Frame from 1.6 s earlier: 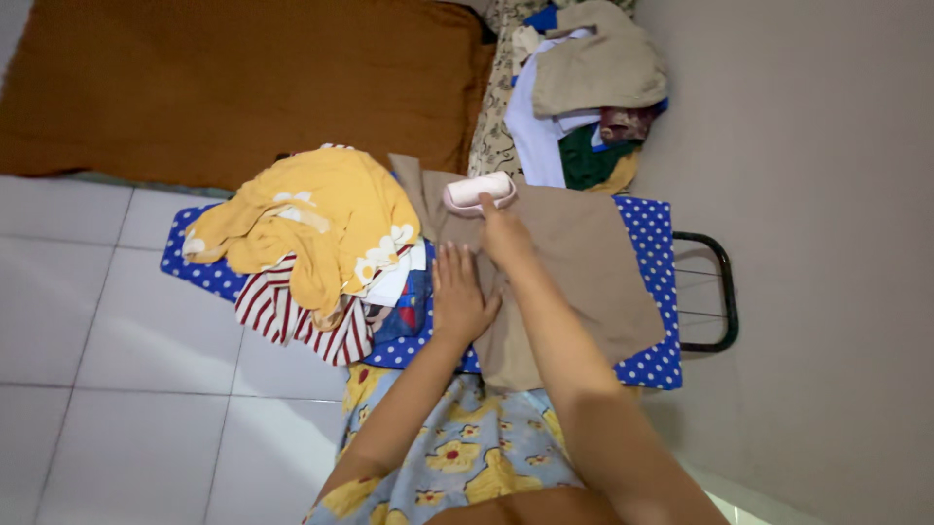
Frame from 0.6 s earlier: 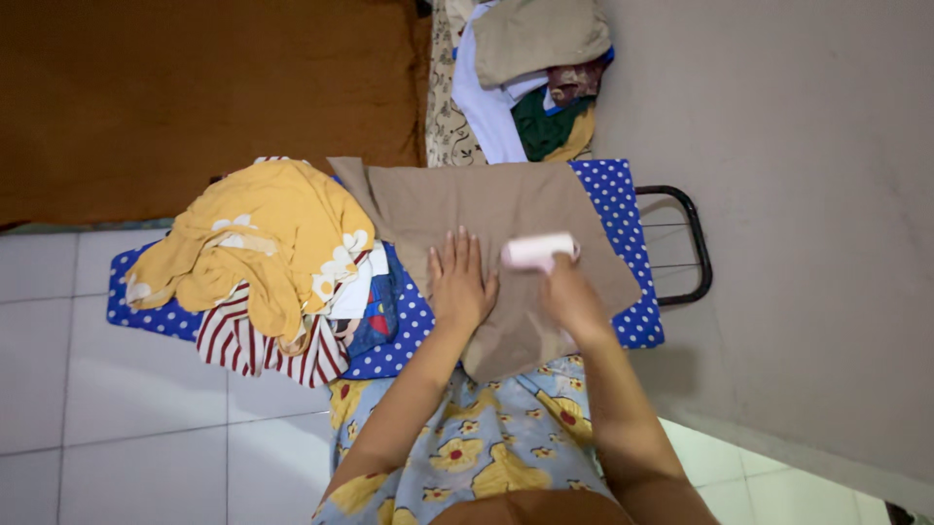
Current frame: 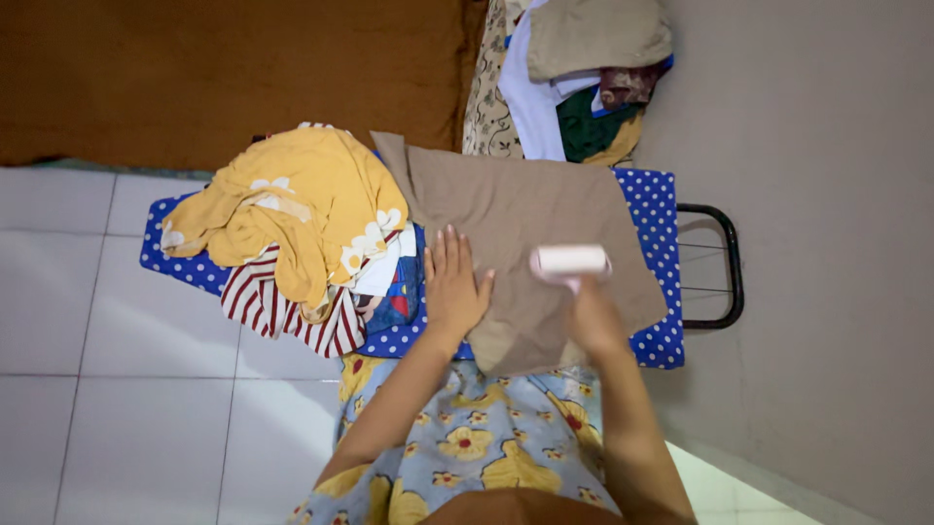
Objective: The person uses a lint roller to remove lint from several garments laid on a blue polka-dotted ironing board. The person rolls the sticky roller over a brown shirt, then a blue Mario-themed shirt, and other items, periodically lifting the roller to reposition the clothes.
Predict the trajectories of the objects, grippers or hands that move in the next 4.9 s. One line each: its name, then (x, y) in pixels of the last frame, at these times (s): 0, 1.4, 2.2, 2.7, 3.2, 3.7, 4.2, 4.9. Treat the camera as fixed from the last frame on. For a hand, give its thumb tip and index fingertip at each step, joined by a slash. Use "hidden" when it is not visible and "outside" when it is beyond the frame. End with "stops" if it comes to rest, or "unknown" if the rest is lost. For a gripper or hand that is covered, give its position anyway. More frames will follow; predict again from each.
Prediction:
pink and white lint roller: (571, 265) (544, 212) (546, 274) (533, 202) (629, 308) (697, 293) (658, 227) (711, 61)
brown shirt with dark patterned chest: (525, 248) (525, 248) (525, 248) (525, 248) (521, 256) (514, 249) (565, 176) (555, 119)
left hand: (492, 274)/(461, 235) (480, 285)/(453, 244) (479, 288)/(454, 247) (479, 288)/(456, 247) (522, 308)/(514, 272) (604, 299)/(601, 288) (578, 171)/(583, 155) (498, 5)/outside
right hand: (576, 299)/(581, 278) (547, 248)/(554, 224) (553, 308)/(559, 286) (535, 238)/(542, 213) (637, 359)/(637, 324) (659, 316)/(685, 299) (582, 247)/(616, 229) (647, 108)/(655, 84)

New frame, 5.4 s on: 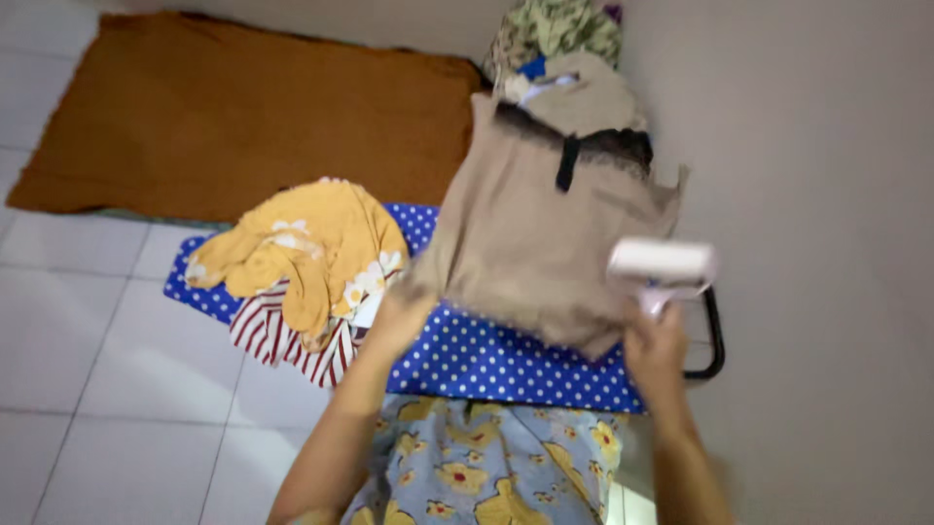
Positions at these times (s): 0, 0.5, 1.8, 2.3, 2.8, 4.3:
pink and white lint roller: (661, 271) (581, 308) (541, 341) (561, 234) (588, 347) (557, 255)
brown shirt with dark patterned chest: (543, 230) (508, 318) stops
left hand: (437, 296)/(431, 273) (467, 295)/(455, 282) (504, 264)/(491, 241) (505, 287)/(494, 252) (518, 302)/(499, 258) (517, 319)/(478, 257)
right hand: (634, 324)/(630, 297) (572, 358)/(576, 319) (571, 368)/(568, 347) (561, 254)/(568, 236) (608, 380)/(609, 357) (593, 255)/(591, 251)

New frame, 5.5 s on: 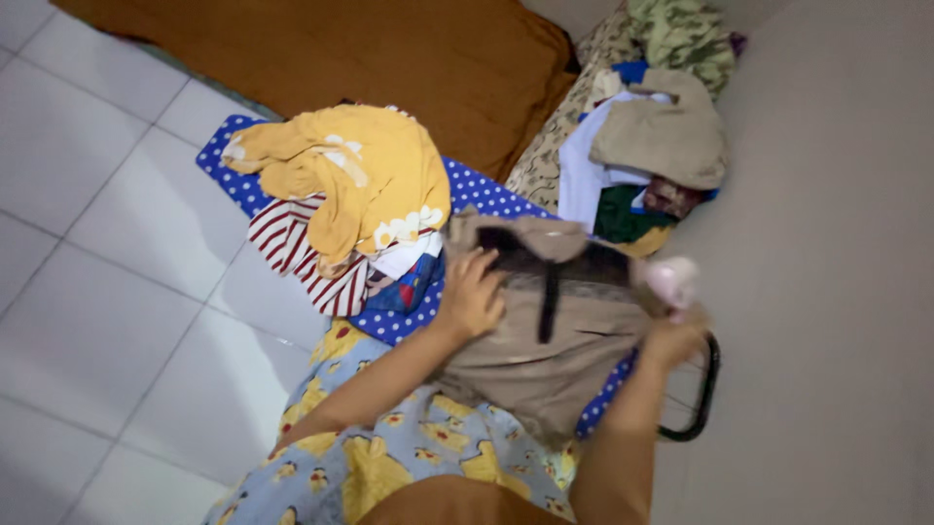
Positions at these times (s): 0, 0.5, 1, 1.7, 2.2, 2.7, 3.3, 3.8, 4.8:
pink and white lint roller: (673, 286) (608, 341) (534, 205) (514, 242) (537, 202) (531, 236) (523, 292) (535, 215) (558, 199)
left hand: (501, 295)/(502, 271) (509, 300)/(477, 232) (506, 305)/(470, 236) (503, 303)/(468, 232) (505, 305)/(468, 231) (503, 304)/(465, 233) (499, 305)/(462, 232) (499, 304)/(463, 232) (504, 308)/(471, 231)
right hand: (674, 306)/(685, 301) (621, 373)/(651, 360) (538, 225)/(543, 213) (515, 271)/(515, 248) (545, 222)/(548, 212) (525, 263)/(535, 241) (516, 323)/(524, 297) (521, 234)/(532, 224) (560, 213)/(561, 211)

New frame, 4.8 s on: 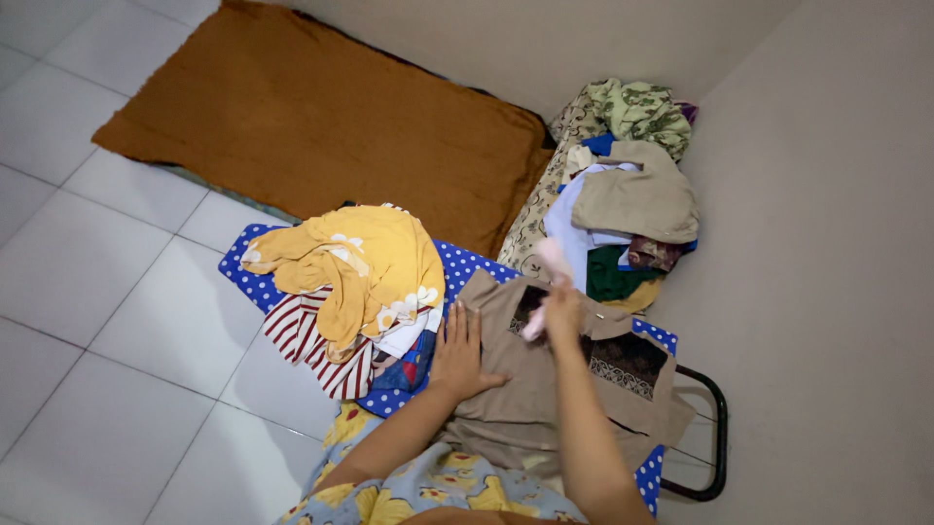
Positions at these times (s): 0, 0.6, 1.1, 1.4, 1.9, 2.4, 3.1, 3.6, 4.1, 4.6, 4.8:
pink and white lint roller: (552, 273) (521, 319) (541, 329) (545, 318) (547, 336) (545, 286) (550, 335) (538, 357) (548, 312) (536, 370) (534, 355)
left hand: (508, 382)/(471, 309) (506, 381)/(472, 309) (509, 375)/(474, 304) (511, 376)/(476, 306) (509, 373)/(474, 306) (511, 372)/(476, 305) (511, 374)/(477, 306) (509, 376)/(478, 308) (510, 386)/(478, 311) (507, 394)/(485, 315) (508, 394)/(489, 316)
right hand: (555, 286)/(556, 284) (519, 335)/(522, 326) (546, 344)/(546, 333) (538, 335)/(544, 327) (549, 359)/(548, 345) (538, 303)/(542, 294) (544, 359)/(550, 345) (542, 377)/(541, 361) (545, 326)/(546, 319) (535, 394)/(535, 377) (527, 378)/(530, 363)

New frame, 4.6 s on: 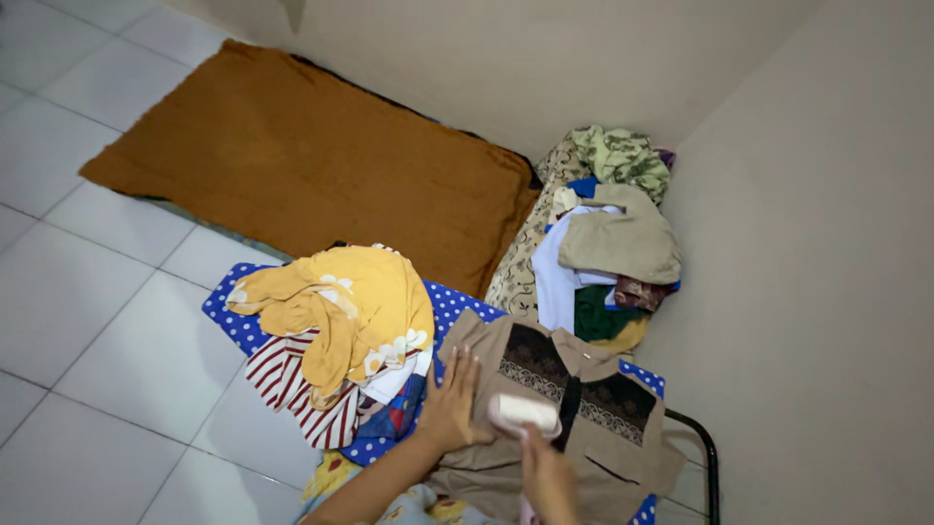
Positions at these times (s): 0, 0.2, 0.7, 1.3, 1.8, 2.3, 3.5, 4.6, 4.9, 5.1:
pink and white lint roller: (524, 417) (522, 401) (533, 362) (551, 353) (519, 431) (515, 339) (514, 379) (512, 431) (509, 393) (508, 347)
right hand: (523, 443)/(523, 424) (515, 425)/(518, 409) (537, 380)/(537, 368) (546, 363)/(548, 356) (521, 446)/(521, 429) (509, 353)/(513, 342) (509, 400)/(510, 388) (512, 443)/(511, 431) (508, 409)/(507, 398) (504, 362)/(506, 352)

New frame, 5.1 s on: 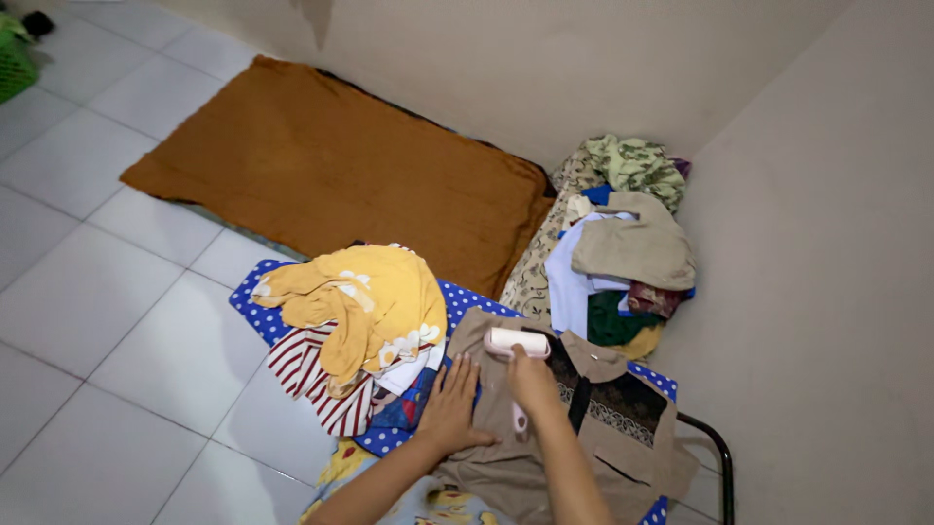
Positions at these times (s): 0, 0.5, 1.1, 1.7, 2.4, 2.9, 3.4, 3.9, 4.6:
pink and white lint roller: (517, 346) (520, 428) (513, 351) (515, 385) (519, 426) (511, 354) (514, 418) (509, 367) (507, 360)
right hand: (512, 361)/(515, 351) (520, 440)/(518, 426) (510, 369)/(512, 355) (514, 399)/(514, 388) (520, 438)/(517, 424) (503, 381)/(511, 359) (517, 427)/(514, 417) (505, 387)/(508, 371) (504, 386)/(508, 369)

